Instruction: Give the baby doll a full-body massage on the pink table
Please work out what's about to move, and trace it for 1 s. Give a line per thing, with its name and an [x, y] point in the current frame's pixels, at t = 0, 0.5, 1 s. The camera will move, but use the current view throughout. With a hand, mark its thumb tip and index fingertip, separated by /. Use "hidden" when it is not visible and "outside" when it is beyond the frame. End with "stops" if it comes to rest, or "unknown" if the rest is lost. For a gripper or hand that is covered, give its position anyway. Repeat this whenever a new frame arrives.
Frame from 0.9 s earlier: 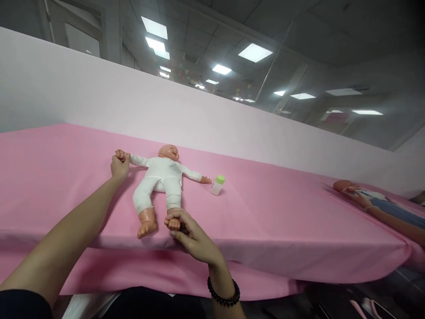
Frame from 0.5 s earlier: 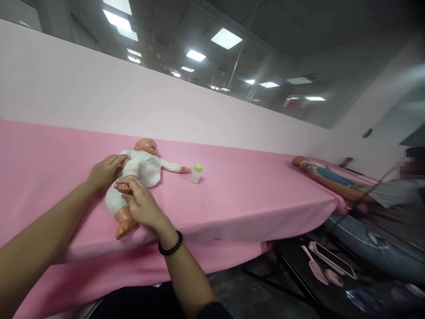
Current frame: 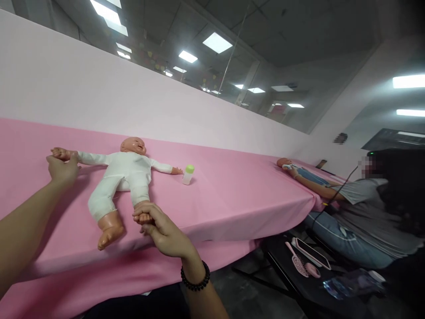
left hand: [78, 149]/[84, 158] [108, 161]/[108, 156] [86, 150]/[73, 148]
right hand: [141, 229]/[133, 219] [113, 200]/[102, 189] [140, 228]/[135, 217]

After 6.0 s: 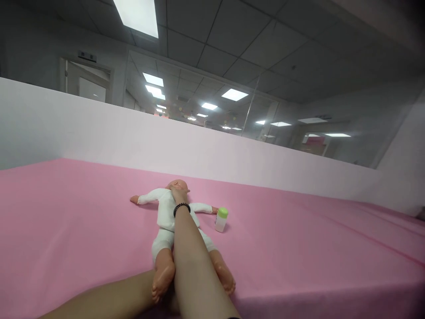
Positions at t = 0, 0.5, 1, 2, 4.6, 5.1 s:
right hand: [170, 186]/[190, 191] [174, 185]/[188, 187] [179, 193]/[178, 194] [174, 200]/[173, 200] [179, 222]/[176, 223] [179, 219]/[175, 218]

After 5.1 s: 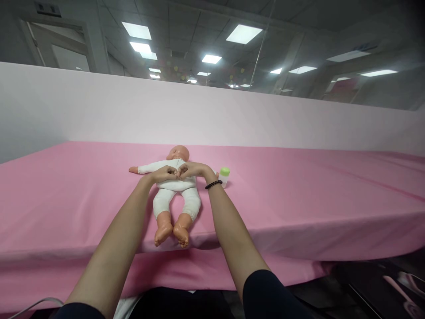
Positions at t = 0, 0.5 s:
right hand: [182, 180]/[178, 180] [181, 174]/[184, 173]

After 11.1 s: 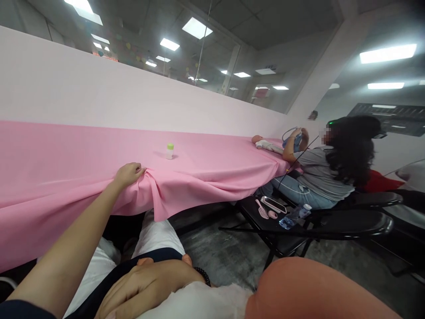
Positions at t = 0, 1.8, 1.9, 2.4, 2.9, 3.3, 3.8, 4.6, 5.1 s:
baby doll in white onesie: hidden outside outside [233, 311] [229, 316] [229, 316] [223, 299] [225, 302] [226, 303]

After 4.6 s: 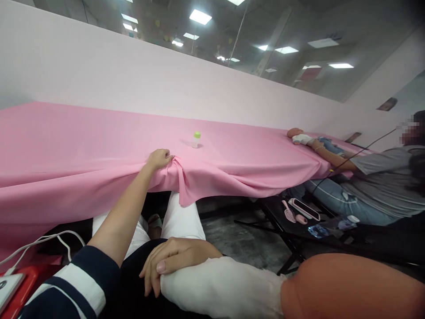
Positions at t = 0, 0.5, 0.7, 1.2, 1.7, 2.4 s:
baby doll in white onesie: [260, 292] [261, 292] [255, 290] [246, 288] [235, 288] [178, 283]
right hand: [159, 276]/[161, 298] [154, 275]/[161, 298] [156, 273]/[162, 299] [155, 273]/[160, 301] [153, 272]/[158, 303] [149, 279]/[158, 310]

